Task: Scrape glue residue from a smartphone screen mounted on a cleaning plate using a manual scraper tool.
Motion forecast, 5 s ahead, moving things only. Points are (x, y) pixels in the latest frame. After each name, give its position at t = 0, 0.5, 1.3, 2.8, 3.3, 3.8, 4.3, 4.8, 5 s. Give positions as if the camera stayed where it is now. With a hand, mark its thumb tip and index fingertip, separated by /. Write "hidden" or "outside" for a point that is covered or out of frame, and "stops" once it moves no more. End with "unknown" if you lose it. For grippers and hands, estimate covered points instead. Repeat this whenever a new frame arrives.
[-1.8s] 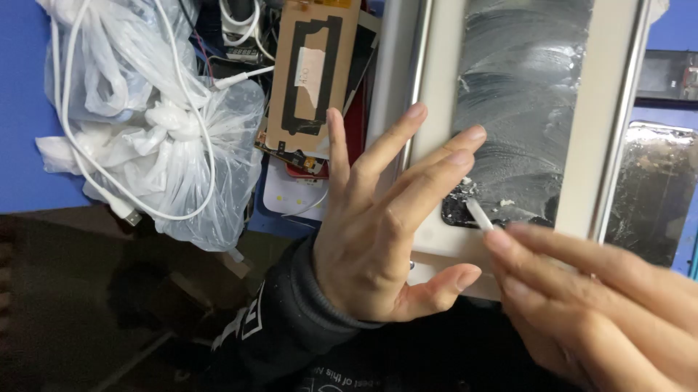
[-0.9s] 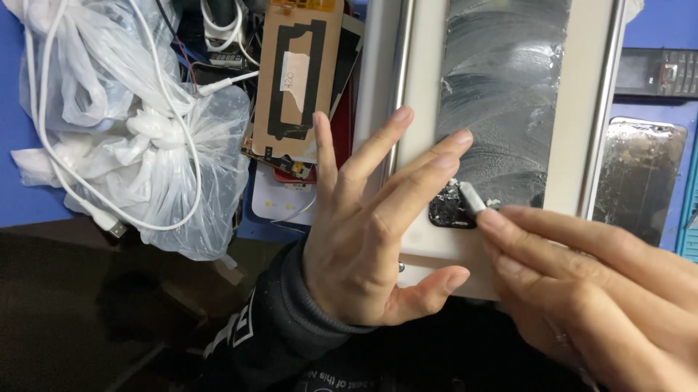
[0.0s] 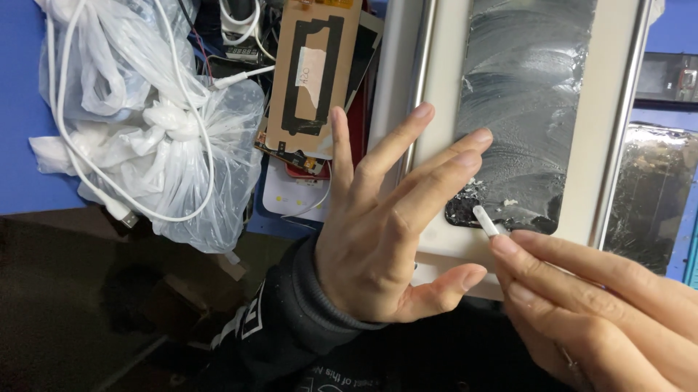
thin metal scraper blade: (485, 221) (483, 232) (495, 235) (496, 231) (503, 237) (497, 236) (500, 236) (502, 234) (496, 223)
right hand: (497, 273)/(523, 281) (496, 275)/(523, 294) (513, 279)/(537, 294) (508, 285)/(538, 293) (513, 286)/(543, 298) (514, 303)/(533, 290) (518, 299)/(539, 296) (516, 289)/(536, 294) (517, 280)/(542, 281)

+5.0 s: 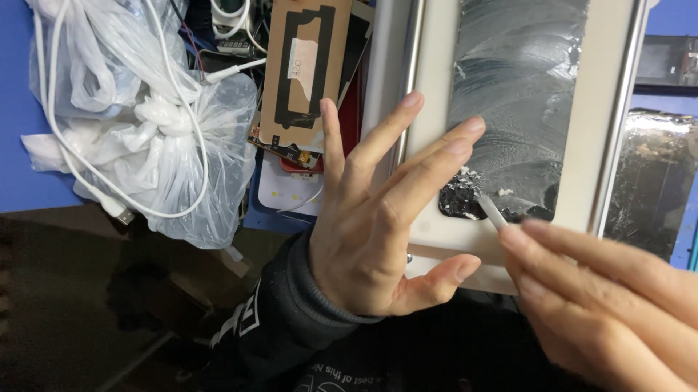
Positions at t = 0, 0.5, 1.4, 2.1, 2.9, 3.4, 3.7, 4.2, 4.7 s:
thin metal scraper blade: (492, 212) (487, 199) (485, 211) (492, 216) (494, 221) (515, 227) (504, 221) (516, 226) (516, 227)
right hand: (514, 270)/(538, 270) (503, 256)/(525, 258) (502, 264)/(525, 271) (502, 266)/(532, 277) (509, 275)/(547, 282) (530, 284)/(567, 285) (527, 274)/(561, 280) (538, 278)/(579, 276) (541, 278)/(564, 285)

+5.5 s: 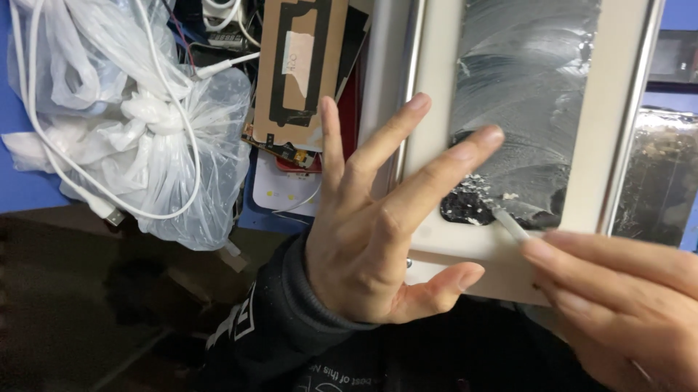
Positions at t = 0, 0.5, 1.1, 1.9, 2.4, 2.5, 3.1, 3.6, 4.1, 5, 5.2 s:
thin metal scraper blade: (511, 225) (496, 216) (503, 217) (500, 206) (500, 210) (506, 213) (510, 228) (509, 220) (509, 222) (507, 208) (496, 197)
right hand: (546, 283)/(560, 286) (521, 272)/(558, 281) (524, 274)/(564, 285) (520, 264)/(553, 273) (514, 265)/(555, 278) (520, 274)/(562, 281) (528, 286)/(563, 296) (520, 271)/(556, 290) (528, 280)/(564, 297) (518, 262)/(556, 274) (506, 252)/(544, 263)

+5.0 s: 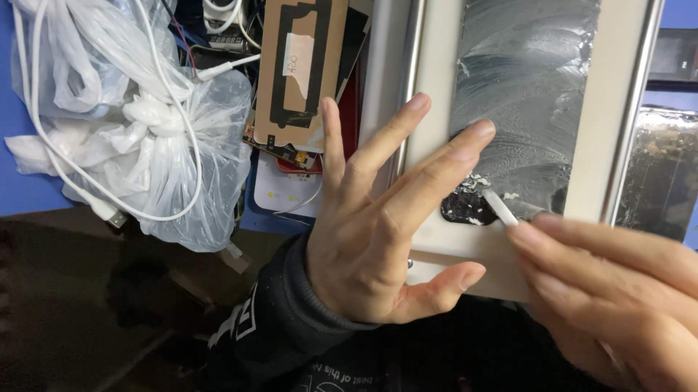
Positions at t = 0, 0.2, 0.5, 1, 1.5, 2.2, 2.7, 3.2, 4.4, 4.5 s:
thin metal scraper blade: (499, 208) (488, 197) (487, 199) (479, 198) (482, 196) (493, 206) (530, 241) (531, 236) (506, 217) (539, 236)
right hand: (512, 261)/(548, 272) (500, 251)/(536, 261) (505, 270)/(545, 280) (494, 256)/(530, 263) (495, 253)/(535, 263) (510, 260)/(542, 269) (556, 298)/(595, 308) (567, 287)/(604, 293) (558, 265)/(584, 269) (588, 290)/(590, 271)

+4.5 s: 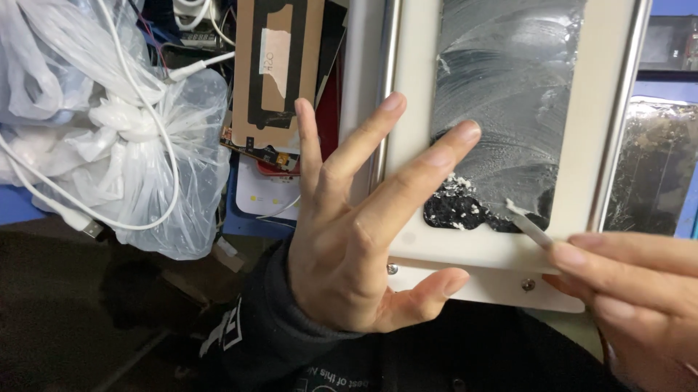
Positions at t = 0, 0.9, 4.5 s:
thin metal scraper blade: (531, 229) (573, 221) (507, 219)
right hand: (582, 282)/(584, 263) (651, 272)/(632, 245) (558, 257)/(590, 267)

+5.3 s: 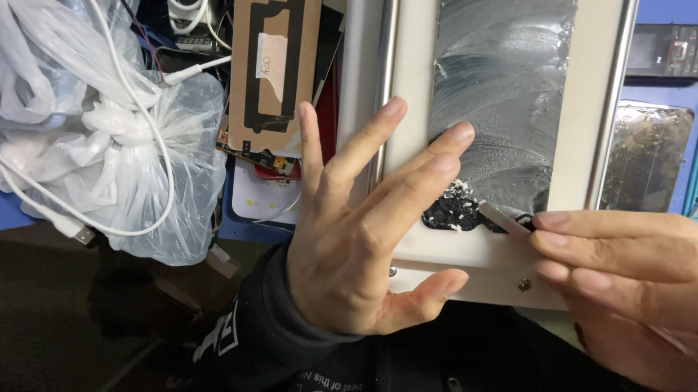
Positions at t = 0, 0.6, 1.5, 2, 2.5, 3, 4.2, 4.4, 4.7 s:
thin metal scraper blade: (504, 220) (513, 225) (521, 234) (529, 230) (517, 224) (507, 216) (518, 239) (514, 224) (517, 229)
right hand: (543, 248)/(589, 269) (556, 264)/(605, 275) (570, 259)/(574, 267) (572, 256)/(585, 264) (560, 252)/(582, 274) (558, 261)/(587, 262) (565, 287)/(602, 290) (548, 264)/(592, 266) (556, 271)/(605, 280)

